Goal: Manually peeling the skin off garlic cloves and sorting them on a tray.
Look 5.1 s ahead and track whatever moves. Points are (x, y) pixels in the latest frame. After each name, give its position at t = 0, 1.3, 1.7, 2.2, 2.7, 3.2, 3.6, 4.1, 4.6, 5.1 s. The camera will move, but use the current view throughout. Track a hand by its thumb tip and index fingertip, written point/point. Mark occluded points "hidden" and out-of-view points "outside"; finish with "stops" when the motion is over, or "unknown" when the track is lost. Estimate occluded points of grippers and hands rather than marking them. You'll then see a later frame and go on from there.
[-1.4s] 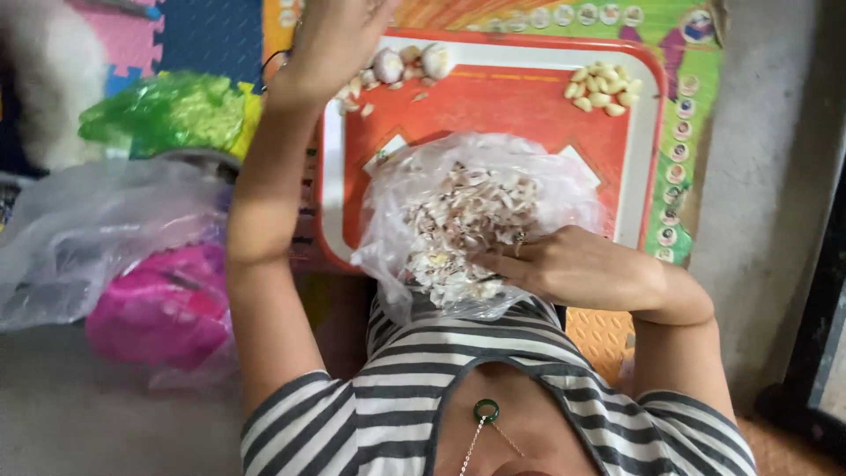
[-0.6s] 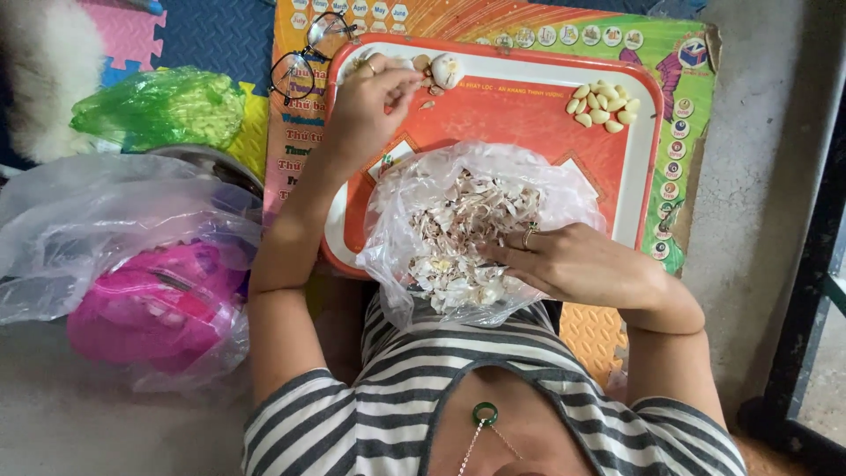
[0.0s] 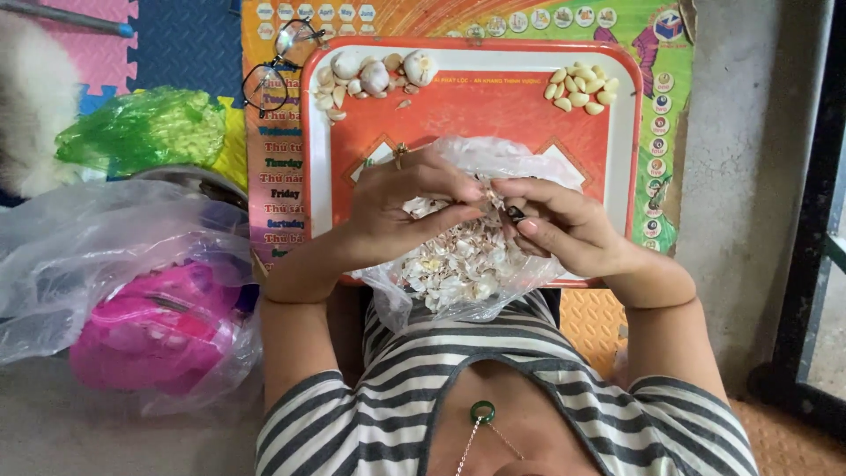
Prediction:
garlic clove: (484, 201) (493, 195) (478, 193) (491, 206) (492, 203) (497, 199) (493, 195) (474, 197) (450, 192) (466, 236)
left hand: (473, 218)/(478, 193) (471, 208)/(488, 182) (468, 199)/(466, 181) (473, 217)/(478, 211) (486, 213)/(488, 218) (490, 208)/(492, 190) (484, 208)/(489, 180) (467, 204)/(470, 186) (444, 195)/(440, 177) (465, 247)/(458, 223)
right hand: (531, 221)/(502, 185) (532, 217)/(502, 194) (516, 227)/(498, 190) (527, 221)/(503, 196) (528, 213)/(508, 191) (533, 214)/(510, 192) (528, 213)/(506, 188) (536, 224)/(516, 200) (525, 206)/(494, 177) (513, 230)/(485, 192)

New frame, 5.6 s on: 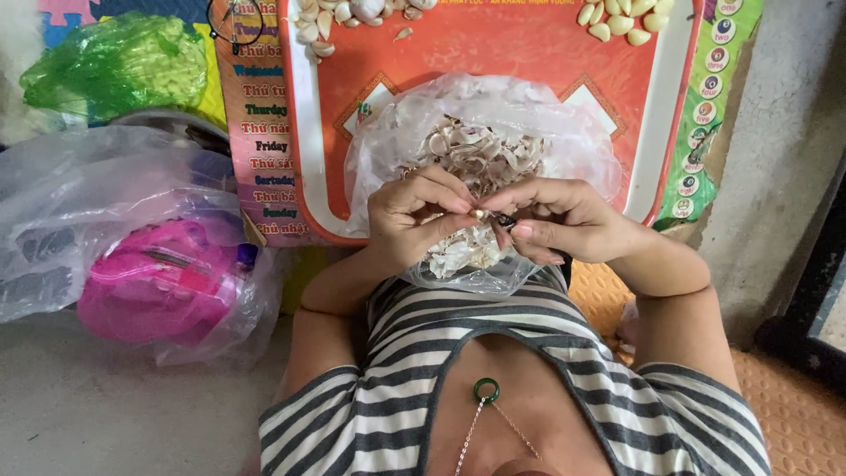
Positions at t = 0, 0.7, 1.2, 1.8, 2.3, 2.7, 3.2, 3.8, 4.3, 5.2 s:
small dark-handled knife: (504, 221) (506, 228) (504, 229) (504, 225) (503, 225) (503, 223) (503, 213) (498, 223) (511, 224) (491, 234)
right hand: (524, 227)/(494, 201) (527, 234)/(494, 208) (525, 236)/(494, 211) (521, 233)/(490, 211) (522, 237)/(494, 208) (518, 232)/(490, 207) (518, 221)/(495, 198) (516, 228)/(489, 212) (529, 231)/(504, 208) (500, 236)/(484, 221)

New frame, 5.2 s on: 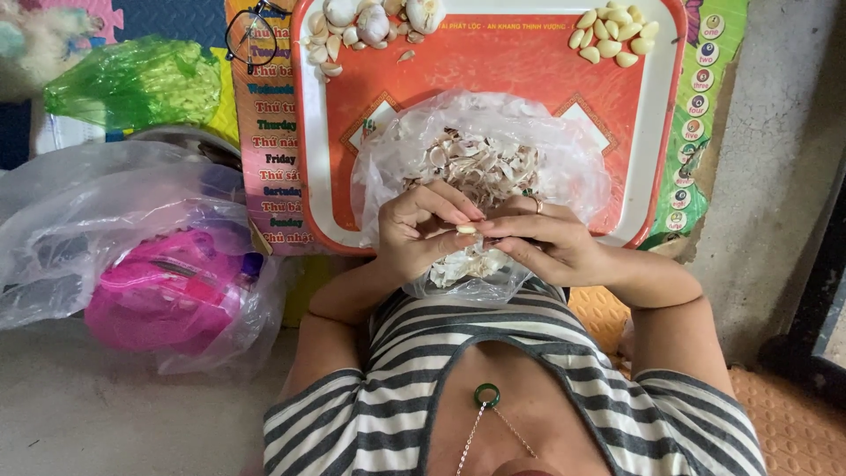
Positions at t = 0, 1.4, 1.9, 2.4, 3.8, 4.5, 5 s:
small dark-handled knife: (492, 242) (495, 239) (492, 242) (494, 235) (495, 223) stops
left hand: (473, 238)/(460, 222) (478, 233)/(475, 220) (468, 238)/(467, 219) (467, 230)/(464, 212) (460, 223)/(457, 205) (463, 233)/(456, 217) (466, 236)/(454, 222)
right hand: (501, 244)/(485, 229) (508, 247)/(488, 228) (503, 248)/(483, 228) (508, 243)/(485, 222) (508, 230)/(483, 197) (499, 235)/(480, 209) (499, 230)/(480, 214)

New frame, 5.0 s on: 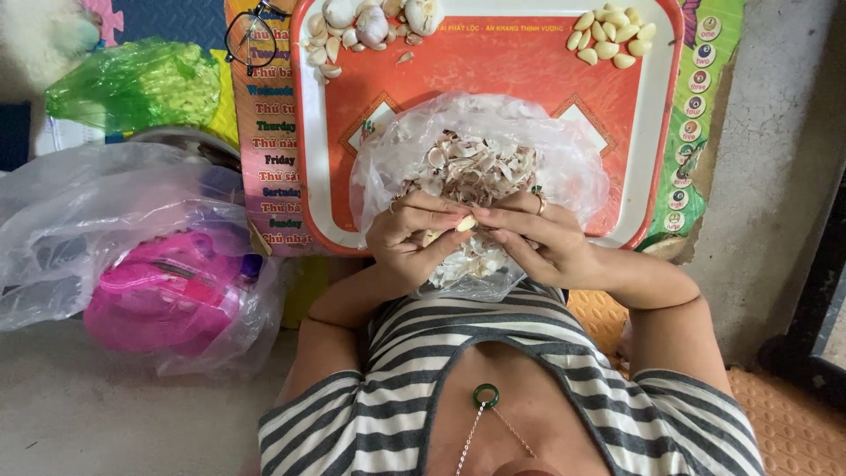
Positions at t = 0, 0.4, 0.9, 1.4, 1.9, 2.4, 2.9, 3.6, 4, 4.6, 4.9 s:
garlic clove: (465, 223) (465, 222) (466, 224) (473, 228) (478, 226) (465, 213) (467, 215) (471, 217) (478, 212) (459, 218) (451, 219)
left hand: (466, 236)/(454, 223) (466, 235)/(454, 223) (471, 235)/(457, 227) (474, 236)/(468, 235) (473, 232)/(475, 233) (463, 220)/(457, 203) (466, 223)/(455, 215) (467, 226)/(461, 202) (471, 218)/(472, 207) (462, 232)/(451, 213) (451, 228)/(445, 209)
right hand: (499, 231)/(480, 215) (512, 229)/(484, 208) (508, 237)/(481, 209) (507, 235)/(482, 212) (509, 230)/(492, 211) (514, 227)/(493, 203) (509, 233)/(484, 205) (511, 233)/(486, 209) (505, 225)/(484, 198) (512, 227)/(491, 203) (512, 223)/(494, 194)

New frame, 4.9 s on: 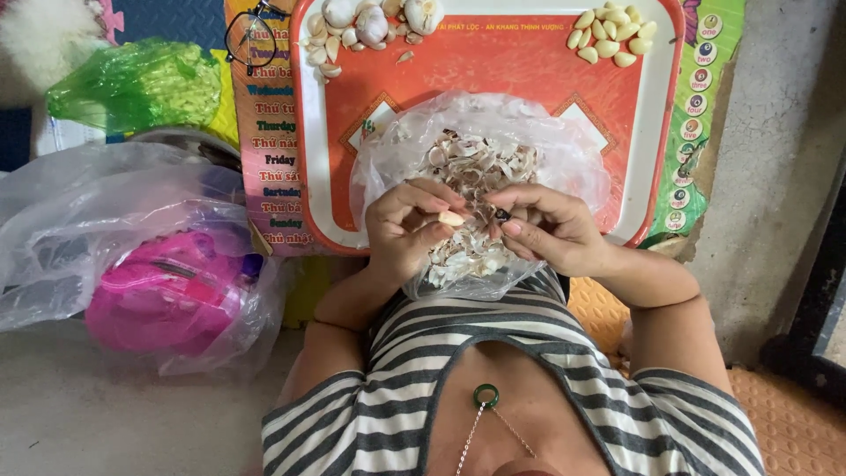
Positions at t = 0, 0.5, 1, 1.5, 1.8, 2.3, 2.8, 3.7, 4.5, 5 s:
garlic clove: (451, 218) (464, 221) (466, 221) (471, 223) (466, 229) (468, 228) (469, 231) (462, 219) (472, 227) (472, 224)
small dark-handled knife: (501, 216) (494, 236) (491, 237) (504, 223) (506, 215) (493, 237) (490, 234) (505, 216) (491, 234) (496, 227)
left hand: (450, 227)/(444, 209) (461, 222)/(457, 207) (462, 223)/(460, 208) (464, 229)/(466, 211) (465, 235)/(464, 220) (467, 237)/(464, 218) (476, 234)/(471, 222) (456, 226)/(459, 210) (476, 234)/(464, 214) (473, 233)/(463, 217)
right hand: (511, 223)/(493, 194) (506, 245)/(489, 223) (502, 236)/(484, 225) (519, 229)/(498, 212) (518, 223)/(498, 201) (507, 243)/(484, 220) (508, 241)/(491, 223) (520, 223)/(499, 201) (504, 242)/(489, 223) (512, 231)/(488, 217)

